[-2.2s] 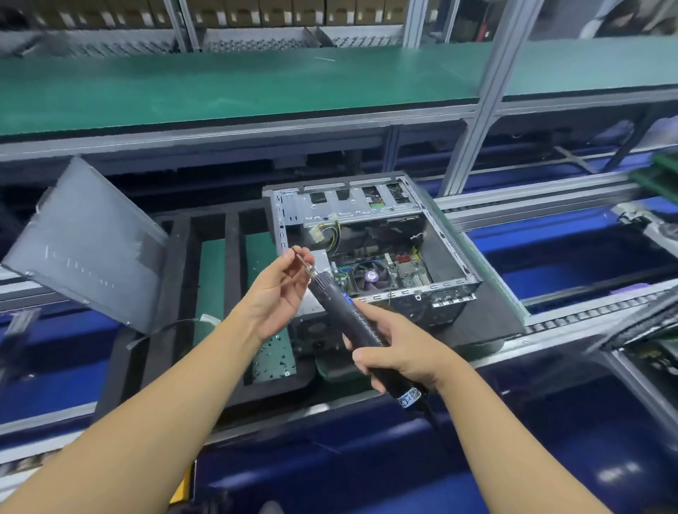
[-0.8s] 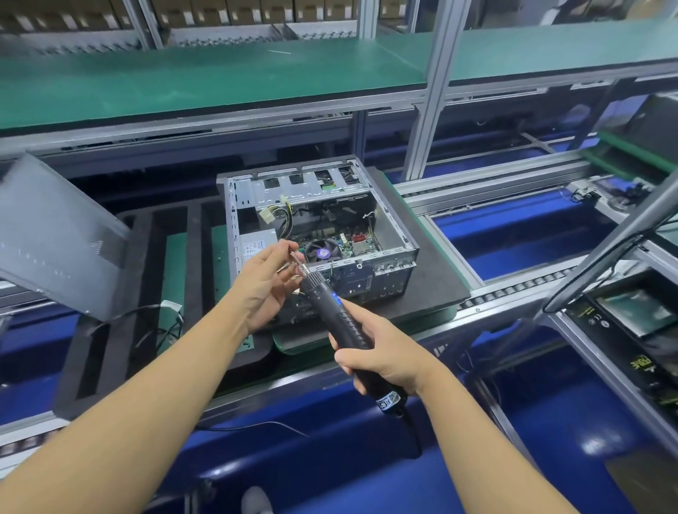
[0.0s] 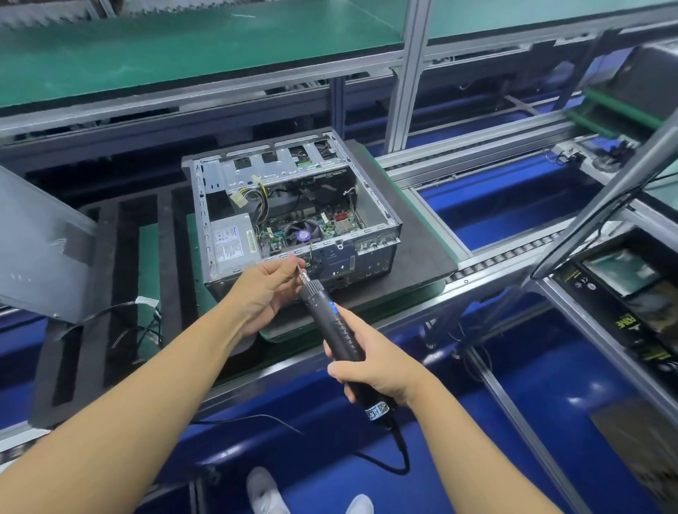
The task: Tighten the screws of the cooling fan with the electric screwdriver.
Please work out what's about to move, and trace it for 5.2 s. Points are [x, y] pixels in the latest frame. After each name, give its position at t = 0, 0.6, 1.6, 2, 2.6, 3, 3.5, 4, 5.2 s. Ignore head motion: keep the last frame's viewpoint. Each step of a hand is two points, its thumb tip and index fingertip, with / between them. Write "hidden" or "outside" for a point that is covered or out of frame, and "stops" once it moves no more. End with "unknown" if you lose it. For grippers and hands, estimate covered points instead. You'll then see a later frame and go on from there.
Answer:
black corded electric screwdriver: [342, 341] [332, 357] [321, 344] [319, 343] [315, 343] [317, 342] [315, 343] [312, 342] [308, 343]
left hand: [296, 259]/[307, 266] [280, 265]/[275, 235] [274, 268]/[268, 257] [272, 268]/[270, 257] [272, 270]/[269, 257] [271, 269]/[270, 256] [273, 264]/[270, 256] [270, 271]/[269, 256] [270, 270]/[269, 258]
right hand: [327, 368]/[318, 307] [318, 381]/[312, 320] [306, 365]/[304, 308] [305, 364]/[300, 308] [301, 364]/[297, 309] [300, 364]/[297, 309] [300, 363]/[296, 307] [293, 361]/[290, 309] [289, 360]/[294, 305]

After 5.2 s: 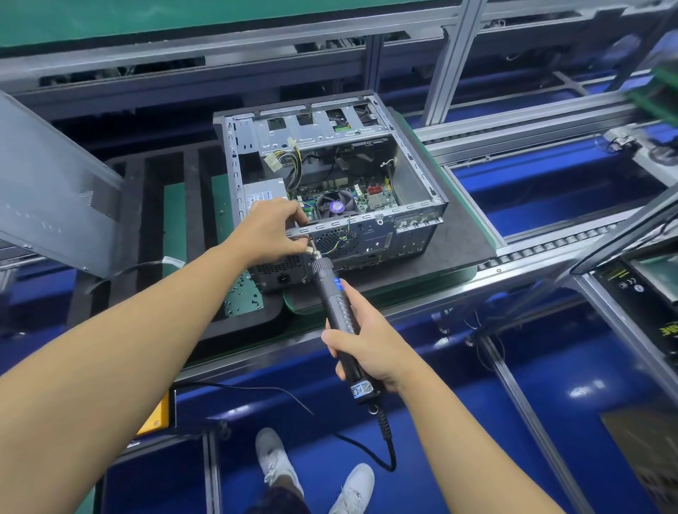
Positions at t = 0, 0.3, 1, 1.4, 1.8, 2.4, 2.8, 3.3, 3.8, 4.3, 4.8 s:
black corded electric screwdriver: [341, 321] [341, 322] [339, 321] [339, 320] [343, 328] [345, 308] [302, 301] [293, 304] [300, 305] [335, 290] [349, 313]
left hand: [304, 241]/[303, 228] [304, 241]/[303, 228] [305, 239]/[305, 228] [306, 238]/[305, 226] [307, 237]/[308, 225] [339, 234]/[330, 254] [278, 226]/[308, 233] [264, 216]/[292, 234] [271, 216]/[297, 235] [323, 250]/[335, 256] [290, 240]/[295, 211]
right hand: [322, 336]/[328, 280] [320, 337]/[328, 279] [320, 334]/[326, 281] [327, 335]/[323, 315] [328, 343]/[327, 319] [331, 316]/[341, 267] [331, 324]/[317, 299] [320, 352]/[293, 324] [323, 352]/[301, 325] [320, 327]/[337, 296] [336, 329]/[338, 324]

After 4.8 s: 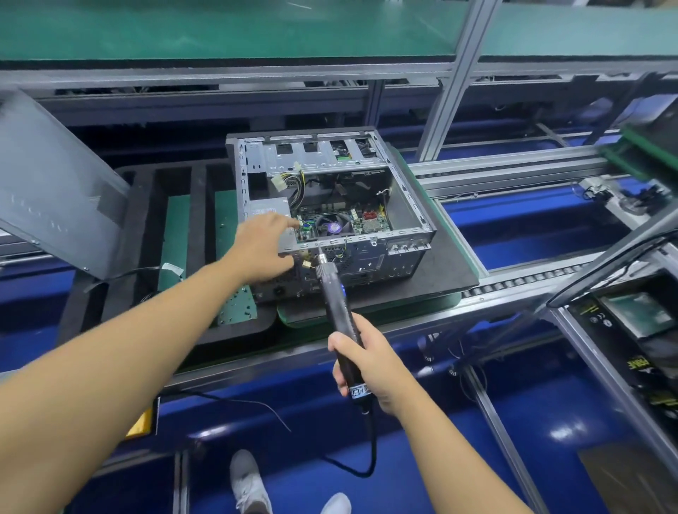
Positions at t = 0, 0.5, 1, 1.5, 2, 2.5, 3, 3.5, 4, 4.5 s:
black corded electric screwdriver: [341, 323] [339, 331] [339, 329] [339, 331] [335, 328] [338, 329] [339, 328] [331, 330] stops
left hand: [290, 254]/[296, 228] [309, 257]/[313, 232] [306, 251]/[313, 232] [306, 251]/[312, 233] [306, 252]/[312, 234] [308, 256]/[311, 235] [310, 256]/[311, 236] [306, 253]/[311, 235] [306, 253]/[312, 234] [305, 255]/[315, 227]
right hand: [328, 338]/[331, 334] [327, 344]/[326, 320] [327, 344]/[329, 313] [322, 345]/[335, 300] [319, 344]/[335, 296] [323, 346]/[332, 299] [326, 344]/[337, 297] [317, 330]/[315, 333] [316, 331]/[314, 318] [324, 348]/[315, 319]

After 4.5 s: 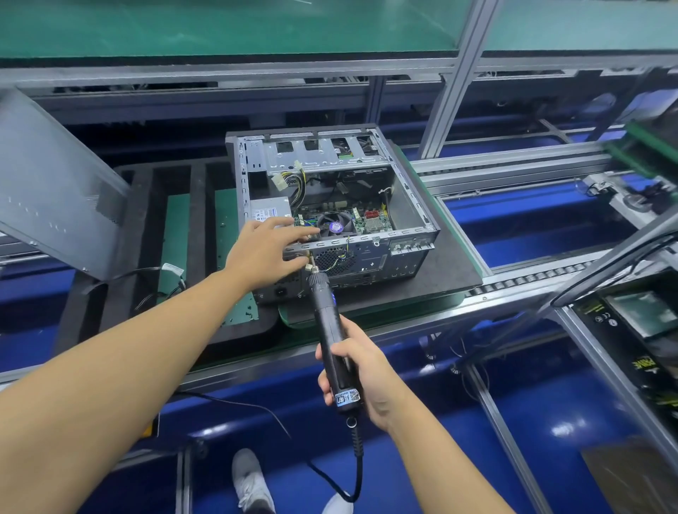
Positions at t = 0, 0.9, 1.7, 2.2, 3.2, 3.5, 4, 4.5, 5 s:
black corded electric screwdriver: [332, 333] [332, 334] [340, 336] [337, 324] [281, 287] [270, 290] [238, 274] [217, 279] [231, 281]
left hand: [306, 256]/[317, 227] [314, 252]/[315, 258] [319, 250]/[322, 252] [311, 231]/[323, 237] [262, 206]/[274, 202] [257, 199]/[262, 200] [204, 174]/[209, 167] [174, 157]/[180, 157] [200, 159]/[214, 159]
right hand: [327, 352]/[317, 322] [324, 357]/[319, 332] [332, 362]/[332, 322] [332, 353]/[331, 307] [270, 317]/[278, 268] [268, 318]/[272, 275] [256, 302]/[215, 304] [238, 320]/[210, 315] [251, 338]/[218, 319]

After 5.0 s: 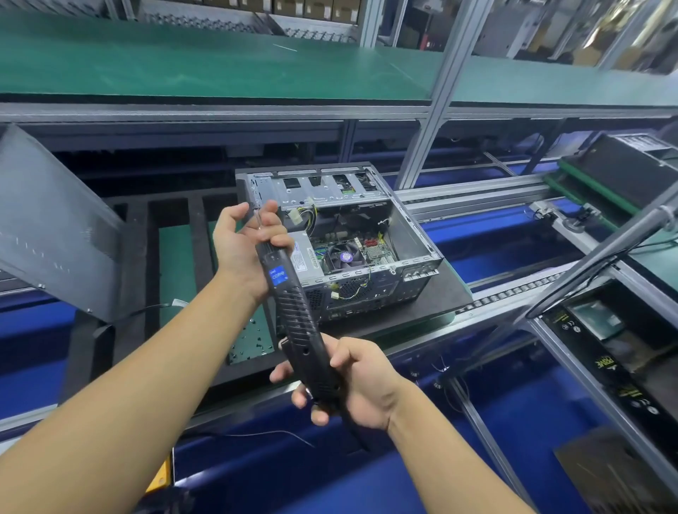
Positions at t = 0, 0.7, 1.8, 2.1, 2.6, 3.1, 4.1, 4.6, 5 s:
black corded electric screwdriver: [296, 315] [389, 339] [383, 364] [375, 367] [373, 364] stops
left hand: [257, 204]/[276, 206] [372, 260]/[375, 260] [336, 282]/[336, 271] [334, 285]/[336, 277] [335, 285]/[335, 280] [331, 288]/[333, 279] [333, 284]/[335, 279] [334, 282]/[334, 280] [328, 289]/[334, 279]
right hand: [323, 366]/[283, 352] [378, 358]/[380, 335] [376, 383]/[377, 354] [367, 384]/[370, 355] [365, 381]/[367, 355] [362, 377]/[365, 351] [362, 373]/[367, 348] [366, 365]/[361, 358] [366, 359]/[361, 359]

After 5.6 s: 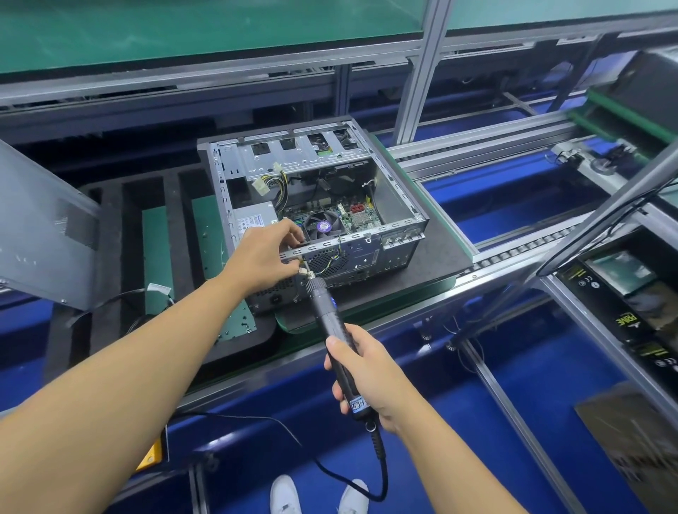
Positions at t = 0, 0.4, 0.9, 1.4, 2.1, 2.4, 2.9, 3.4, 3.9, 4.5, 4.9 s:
black corded electric screwdriver: [337, 338] [335, 339] [337, 336] [331, 335] [335, 332] [332, 330] [330, 332] [329, 333] [329, 332] [323, 334] [331, 330]
left hand: [296, 265]/[301, 243] [296, 263]/[303, 243] [296, 263]/[304, 242] [294, 263]/[303, 244] [302, 240]/[302, 250] [301, 234]/[298, 250] [299, 232]/[299, 251] [303, 240]/[299, 252] [303, 262]/[308, 243] [303, 257]/[310, 239] [271, 255]/[283, 238]
right hand: [325, 338]/[321, 338] [324, 341]/[320, 334] [322, 341]/[326, 319] [314, 339]/[315, 327] [318, 343]/[317, 328] [316, 342]/[316, 330] [314, 342]/[313, 327] [313, 344]/[313, 331] [311, 351]/[313, 329] [301, 352]/[307, 327] [315, 357]/[317, 339]

